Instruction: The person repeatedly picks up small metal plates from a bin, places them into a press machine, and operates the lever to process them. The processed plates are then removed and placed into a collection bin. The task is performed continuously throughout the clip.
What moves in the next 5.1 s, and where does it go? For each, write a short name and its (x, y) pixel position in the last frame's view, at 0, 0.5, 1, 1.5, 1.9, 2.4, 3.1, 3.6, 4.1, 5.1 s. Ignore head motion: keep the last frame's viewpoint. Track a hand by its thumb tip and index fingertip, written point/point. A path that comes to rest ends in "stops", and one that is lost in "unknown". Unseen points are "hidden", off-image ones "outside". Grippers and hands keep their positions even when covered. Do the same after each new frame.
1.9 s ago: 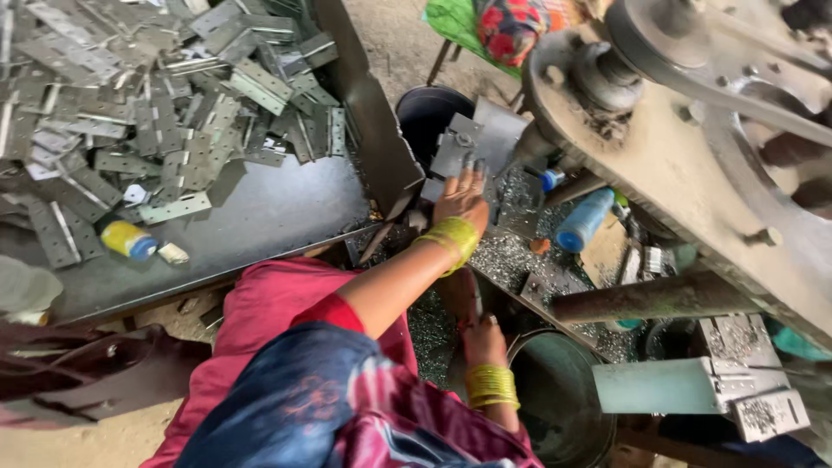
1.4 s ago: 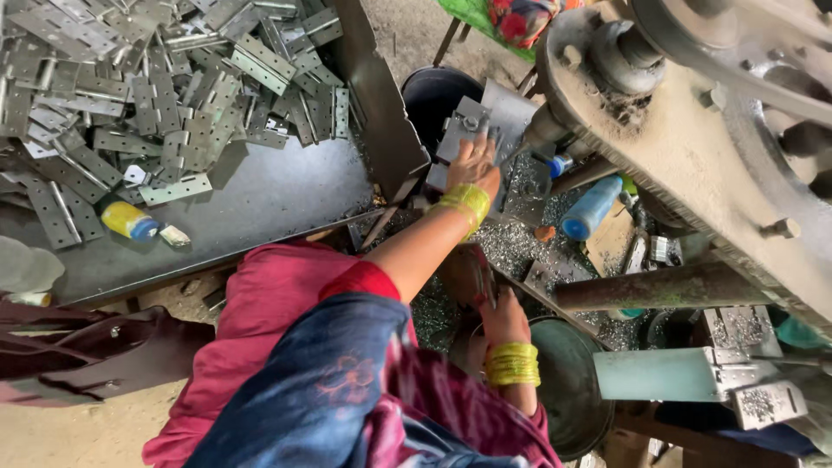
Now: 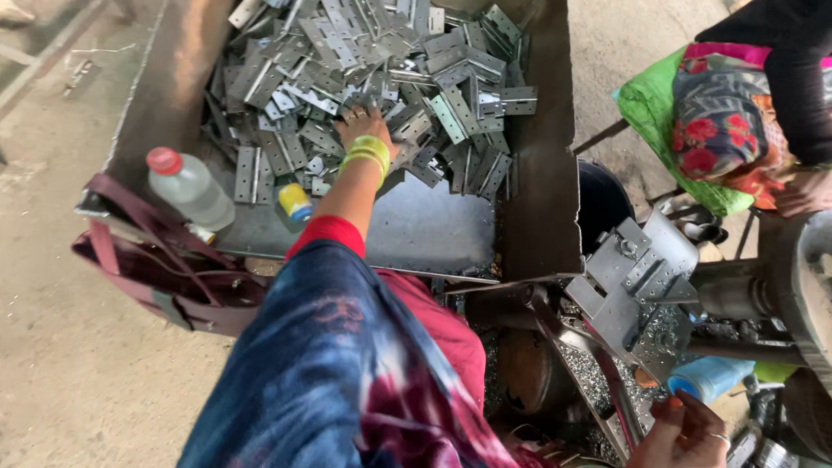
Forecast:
bent metal press lever: (611, 377) (611, 377) (624, 423) (598, 406) (570, 406) (580, 412) (559, 413) (567, 412) (562, 410) (669, 441)
stack of steel hinge plates: (361, 109) (405, 225) (614, 299) (625, 286) (626, 281) (615, 275) (621, 281) (623, 264) (629, 255) (604, 308)
left hand: (401, 150)/(369, 107) (402, 224)/(404, 223) (613, 310)/(623, 296) (601, 316)/(595, 306) (599, 318)/(593, 311) (587, 308)/(592, 291) (599, 310)/(612, 282) (607, 295)/(609, 280) (614, 281)/(623, 251) (588, 322)/(594, 305)
right hand: (679, 401)/(680, 404) (652, 393)/(656, 394) (592, 411)/(618, 413) (556, 403)/(589, 392) (540, 407)/(559, 413) (541, 406)/(554, 417) (516, 415)/(533, 415) (520, 411)/(532, 417) (514, 410)/(526, 417) (604, 400)/(626, 393)

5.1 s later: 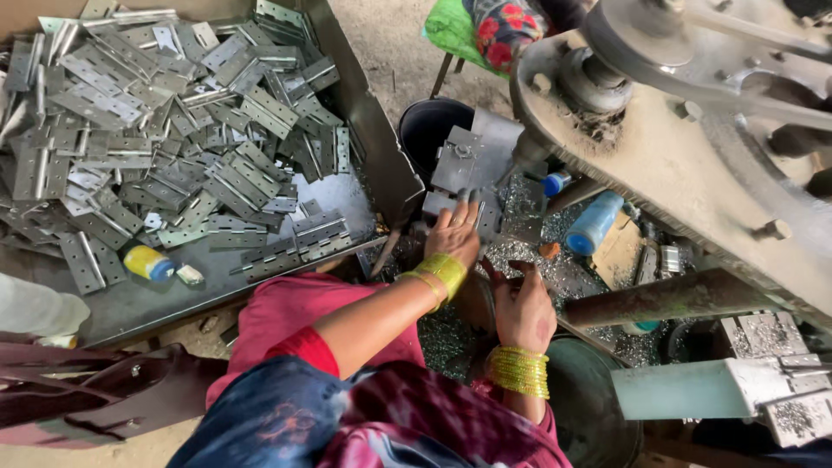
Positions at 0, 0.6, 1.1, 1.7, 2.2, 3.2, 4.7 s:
bent metal press lever: (487, 270) (484, 303) (488, 297) (476, 307) (452, 304) (452, 304) (484, 280)
stack of steel hinge plates: (469, 208) (474, 179) (480, 168) (483, 159) (490, 163) stops
stack of steel hinge plates: (269, 261) (269, 261) (269, 261) (269, 261) (269, 261) (259, 258) (470, 190)
left hand: (469, 227)/(468, 211) (470, 214)/(472, 195) (475, 209)/(478, 201) (492, 193)/(488, 176) (363, 249)/(368, 235) (277, 238)/(279, 235) (477, 224)/(471, 206)
right hand: (501, 280)/(516, 265) (482, 324)/(497, 324) (490, 328)/(502, 321) (480, 324)/(491, 329) (520, 294)/(527, 285) (508, 270)/(516, 261) (494, 298)/(511, 288)

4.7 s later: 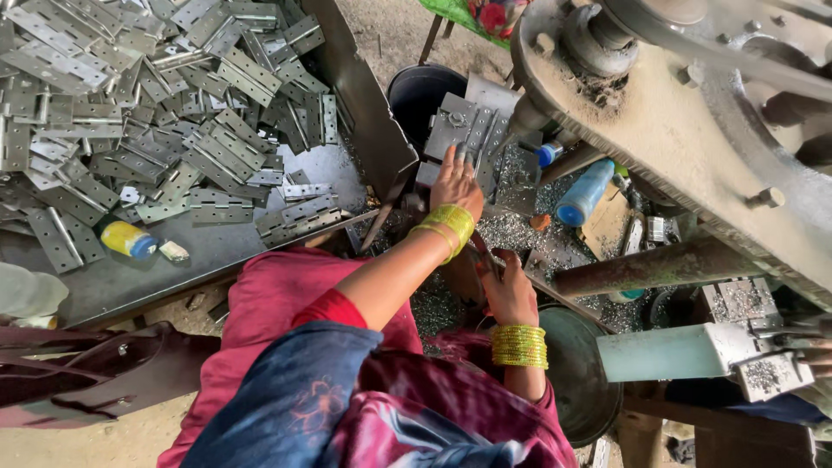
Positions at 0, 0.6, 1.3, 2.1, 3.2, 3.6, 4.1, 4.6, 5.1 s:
bent metal press lever: (484, 250) (484, 268) (479, 275) (472, 280) (484, 243) (477, 281) (473, 280) (483, 275) (487, 266)
stack of steel hinge plates: (465, 159) (468, 152) (468, 143) (479, 127) (467, 155) (467, 160) (464, 158) (470, 138) (470, 127)
left hand: (471, 194)/(464, 176) (475, 182)/(472, 166) (474, 184)/(476, 167) (482, 162)/(485, 143) (466, 202)/(460, 195) (470, 197)/(466, 190) (466, 193)/(465, 180) (470, 180)/(473, 172) (477, 172)/(475, 158)
right hand: (488, 268)/(505, 258) (475, 294)/(489, 290) (471, 295)/(489, 295) (461, 303)/(476, 302) (492, 250)/(503, 241) (465, 294)/(483, 296) (464, 301)/(477, 300) (473, 295)/(490, 292) (480, 292)/(497, 288)

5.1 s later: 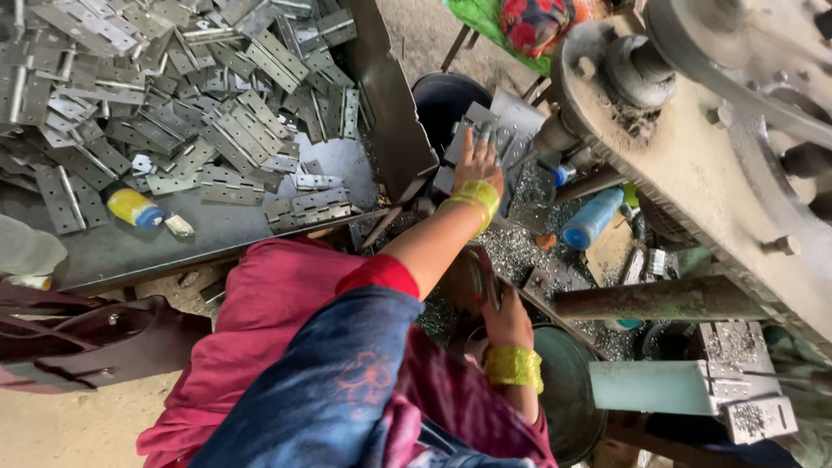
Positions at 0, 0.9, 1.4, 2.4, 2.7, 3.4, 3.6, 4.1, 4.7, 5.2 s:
bent metal press lever: (489, 279) (494, 257) (494, 257) (488, 257) (474, 291) (486, 281) (475, 292) (481, 288) (484, 277) (485, 277)
stack of steel hinge plates: (321, 205) (323, 206) (324, 207) (483, 171) (482, 175) (491, 162) (483, 166) (490, 146) (486, 165) (493, 180)
left hand: (490, 186)/(490, 171) (318, 201)/(320, 194) (328, 208)/(327, 198) (482, 207)/(476, 194) (486, 203)/(482, 191) (480, 203)/(481, 190) (488, 188)/(492, 164) (491, 186)/(494, 172) (472, 202)/(480, 179) (512, 190)/(502, 191)
right hand: (479, 304)/(496, 302) (532, 249)/(545, 242) (526, 252)/(538, 241) (496, 271)/(520, 265) (463, 311)/(480, 311) (478, 303)/(489, 305) (458, 311)/(471, 309) (471, 306)/(490, 307) (481, 305)/(503, 293) (479, 292)/(498, 278)

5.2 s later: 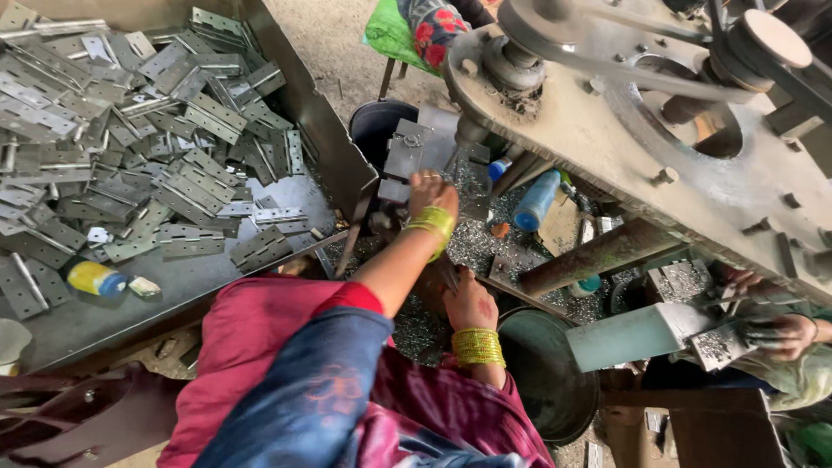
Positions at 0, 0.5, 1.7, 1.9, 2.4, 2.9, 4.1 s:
bent metal press lever: (449, 273) (442, 254) (443, 291) (447, 275) (444, 291) (444, 290) (443, 246)
stack of steel hinge plates: (435, 185) (423, 185) (422, 168) (426, 154) (424, 161) (429, 148) (436, 154)
stack of steel hinge plates: (260, 250) (260, 250) (260, 250) (260, 250) (260, 250) (260, 250) (412, 201)
left hand: (455, 190)/(447, 193) (432, 203)/(431, 186) (430, 194)/(432, 180) (429, 188)/(428, 173) (431, 191)/(432, 175) (439, 177)/(438, 163) (404, 213)/(407, 204)
right hand: (446, 288)/(461, 272) (446, 285)/(462, 264) (436, 309)/(451, 310) (443, 296)/(461, 297) (437, 306)/(454, 303) (433, 317)/(445, 310) (460, 245)/(469, 243)

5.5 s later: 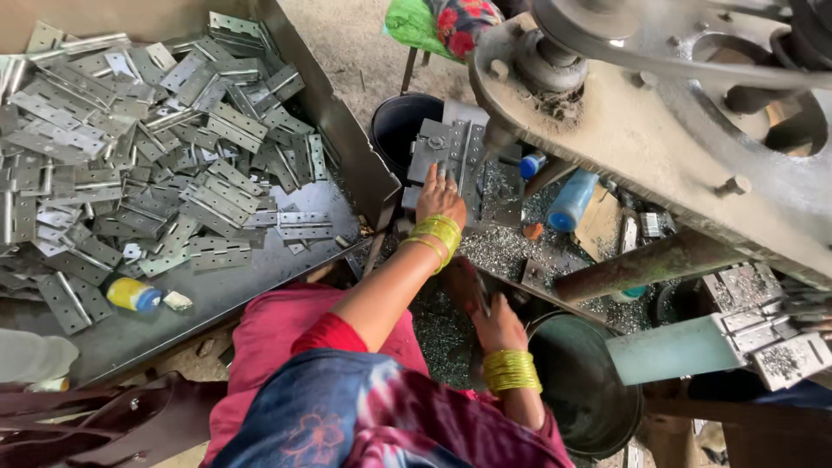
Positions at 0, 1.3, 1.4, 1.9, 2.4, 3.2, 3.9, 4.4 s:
bent metal press lever: (481, 292) (477, 291) (482, 278) (487, 271) (477, 264) (479, 292) (472, 297) (489, 276)
stack of steel hinge plates: (449, 175) (454, 155) (455, 168) (477, 183) (456, 165) (454, 163) (460, 150) (459, 154)
left hand: (458, 207)/(450, 198) (466, 186)/(459, 170) (461, 208)/(459, 181) (489, 192)/(486, 188) (466, 206)/(459, 201) (459, 202)/(459, 198) (467, 182)/(462, 171) (339, 243)/(340, 228)
right hand: (471, 306)/(490, 304) (474, 310)/(492, 300) (489, 289)/(510, 272) (503, 256)/(510, 246) (488, 283)/(503, 271) (479, 310)/(492, 307) (471, 316)/(485, 306) (522, 259)/(528, 250)

